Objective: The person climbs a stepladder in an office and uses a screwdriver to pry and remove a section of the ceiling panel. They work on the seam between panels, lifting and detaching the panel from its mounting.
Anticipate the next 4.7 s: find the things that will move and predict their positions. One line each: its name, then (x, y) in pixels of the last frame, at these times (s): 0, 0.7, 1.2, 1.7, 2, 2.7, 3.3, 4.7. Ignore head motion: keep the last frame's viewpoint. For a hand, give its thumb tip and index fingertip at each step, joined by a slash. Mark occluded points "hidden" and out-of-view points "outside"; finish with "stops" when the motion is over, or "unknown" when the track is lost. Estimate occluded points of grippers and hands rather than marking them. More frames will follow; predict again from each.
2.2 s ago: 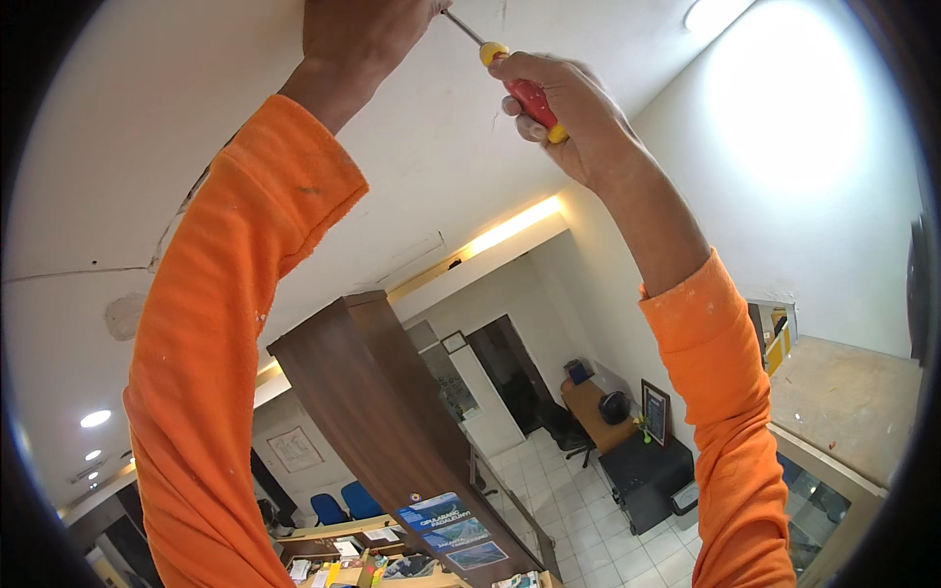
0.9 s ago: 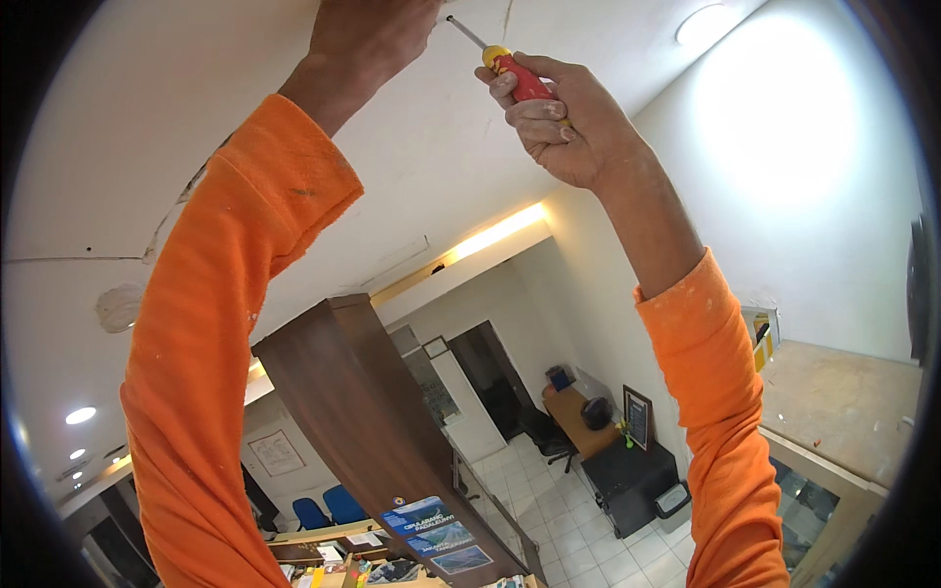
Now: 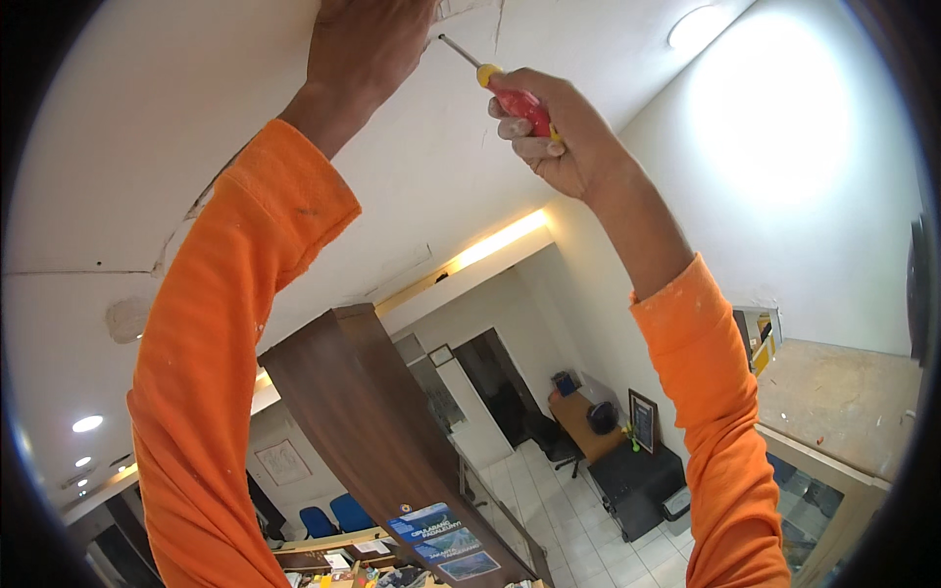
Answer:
red and yellow screwdriver: (501, 87) (487, 97) (469, 99) (484, 85) (490, 103) (495, 92) (496, 94) (492, 100)
left hand: (416, 9)/outside (414, 35)/outside (406, 39)/outside (412, 40)/outside stops
right hand: (504, 73)/(485, 96) (496, 87)/(476, 102) (468, 103)/(466, 115) (486, 97)/(492, 92) (491, 89)/(479, 110) (495, 92)/(499, 88) (498, 102)/(505, 80) (488, 105)/(493, 91)

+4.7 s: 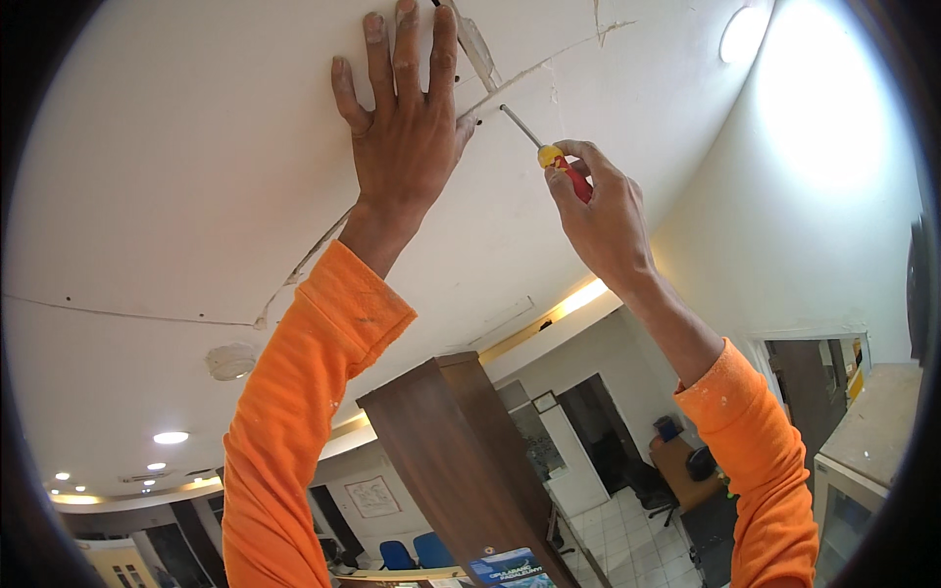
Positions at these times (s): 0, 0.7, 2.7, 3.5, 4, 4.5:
left hand: (475, 118)/(456, 20) (497, 131)/(462, 64) (501, 117)/(524, 114) (504, 112)/(517, 102) stops
right hand: (555, 172)/(560, 155) (562, 147)/(549, 170) (576, 168)/(585, 175) (558, 158)/(574, 193) (551, 159)/(572, 161) (567, 151)/(570, 170)

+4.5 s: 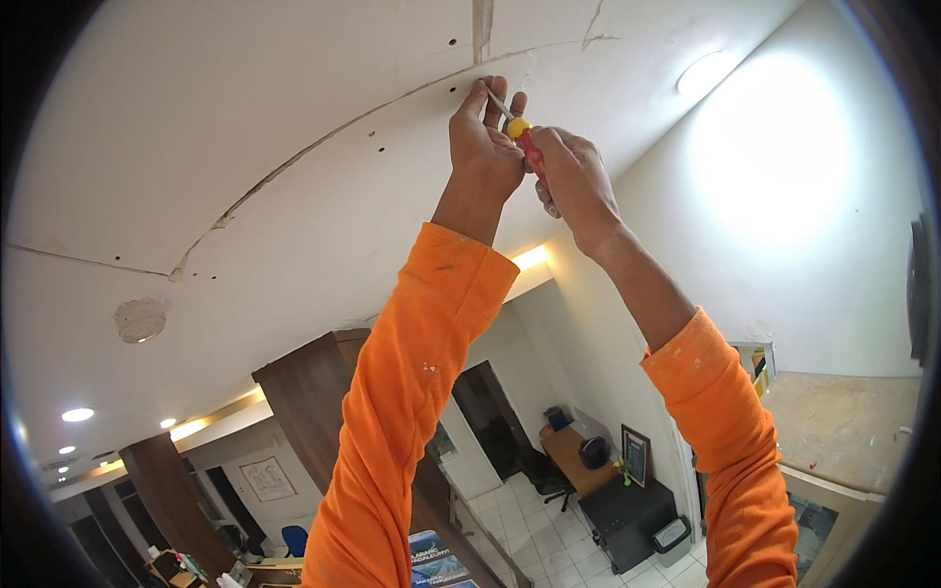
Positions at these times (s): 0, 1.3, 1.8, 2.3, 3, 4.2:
left hand: (478, 86)/(488, 82) (475, 87)/(487, 80) (476, 89)/(487, 83) (472, 90)/(484, 84) (465, 103)/(449, 117) (461, 74)/(459, 46)
right hand: (531, 135)/(526, 153) (515, 143)/(524, 140) (511, 137)/(520, 141) (506, 139)/(518, 147) (504, 138)/(521, 145) (514, 147)/(522, 120)

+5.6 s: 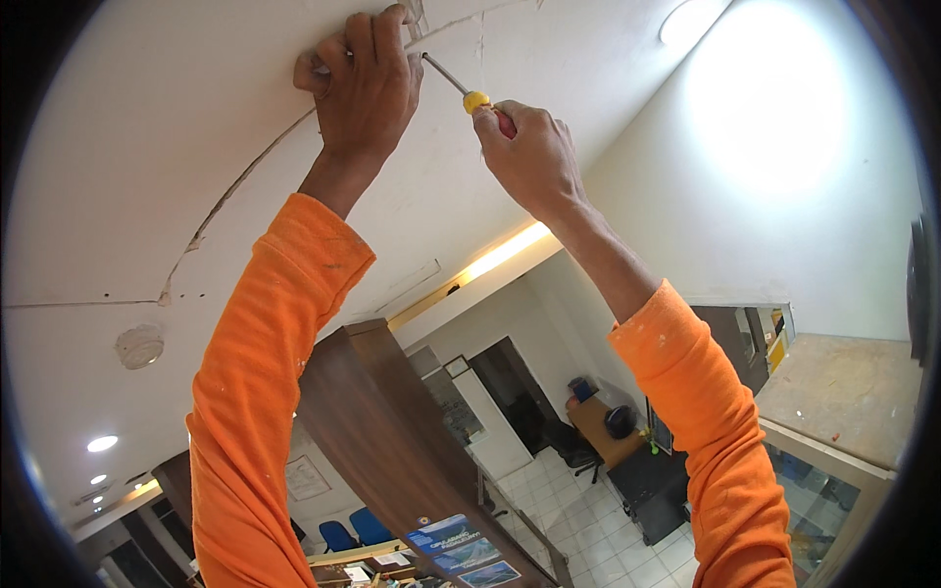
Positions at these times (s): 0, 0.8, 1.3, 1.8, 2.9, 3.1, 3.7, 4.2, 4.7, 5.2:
red and yellow screwdriver: (484, 107) (481, 106) (485, 104) (481, 105) (471, 110) (459, 119) (474, 120) (472, 102) (473, 106) (488, 89)
left hand: (406, 58)/(399, 19) (409, 54)/(396, 17) (412, 56)/(396, 22) (411, 57)/(394, 25) (411, 58)/(393, 29) (414, 57)/(396, 27) (410, 56)/(390, 26) (406, 58)/(387, 31) (409, 59)/(388, 31) (409, 57)/(412, 41)
right hand: (479, 123)/(491, 130) (479, 121)/(493, 104) (485, 107)/(493, 92) (481, 117)/(492, 93) (459, 114)/(473, 105) (440, 123)/(453, 115) (470, 76)/(431, 96) (457, 107)/(455, 112) (475, 112)/(465, 87) (476, 101)/(457, 68)

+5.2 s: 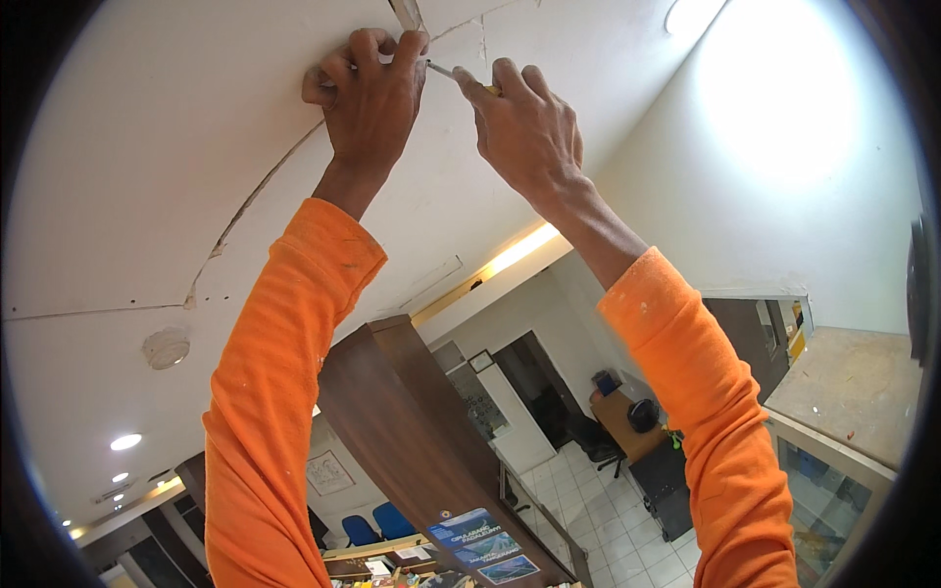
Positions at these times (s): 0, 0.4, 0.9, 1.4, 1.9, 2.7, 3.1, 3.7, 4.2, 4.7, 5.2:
red and yellow screwdriver: (490, 93) (518, 116) (466, 83) (463, 113) (472, 99) (468, 107) (467, 101) (469, 68) (474, 72) (459, 105) (444, 121)
left hand: (411, 65)/(413, 49) (401, 71)/(407, 58) (374, 88)/(383, 65) (324, 148)/(277, 86) (334, 153)/(286, 77) (337, 148)/(290, 74) (332, 146)/(295, 75) unknown
right hand: (479, 104)/(458, 73) (484, 104)/(483, 99) (428, 68)/(434, 72) (442, 65)/(443, 67) (455, 56)/(452, 56) (455, 54)/(459, 64) (455, 55)/(454, 62) (435, 58)/(441, 71) (438, 62)/(449, 73) (437, 50)/(444, 68) (434, 60)/(437, 82)

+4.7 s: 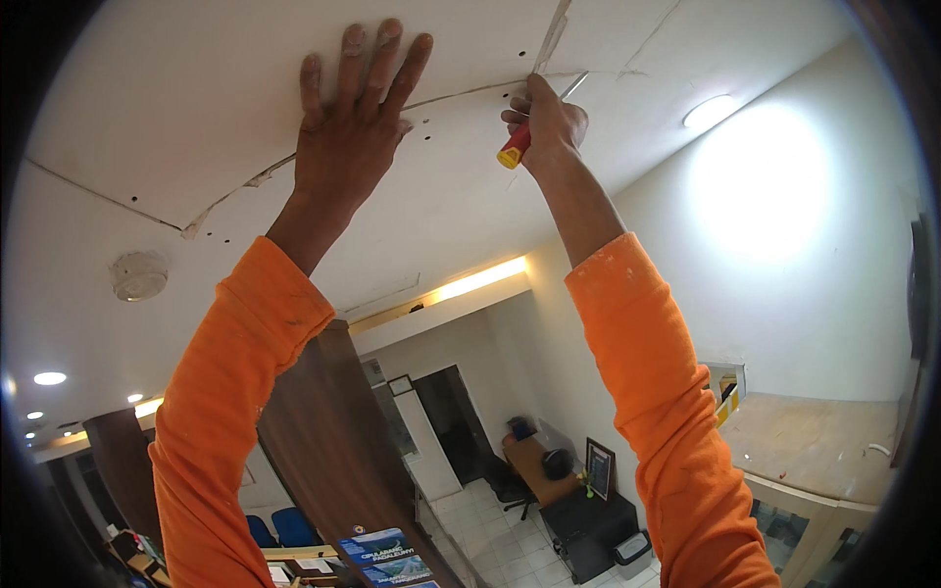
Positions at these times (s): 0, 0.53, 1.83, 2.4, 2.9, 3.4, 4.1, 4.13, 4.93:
red and yellow screwdriver: (526, 134) (511, 143) (515, 111) (534, 138) (538, 138) (551, 130) (546, 98) (547, 97) (528, 149)
left hand: (406, 122)/(428, 48) (402, 126)/(404, 50) (479, 100)/(490, 45) (476, 105)/(489, 52) (474, 107)/(487, 55) (476, 108)/(492, 51) (466, 110)/(490, 50) (464, 111)/(489, 51) (466, 101)/(495, 45)
right hand: (529, 82)/(525, 99) (524, 89)/(515, 107) (503, 107)/(517, 95) (521, 97)/(513, 111) (518, 101)/(519, 107) (531, 111)/(537, 111) (539, 79)/(537, 44) (542, 81)/(538, 46) (514, 135)/(511, 129)

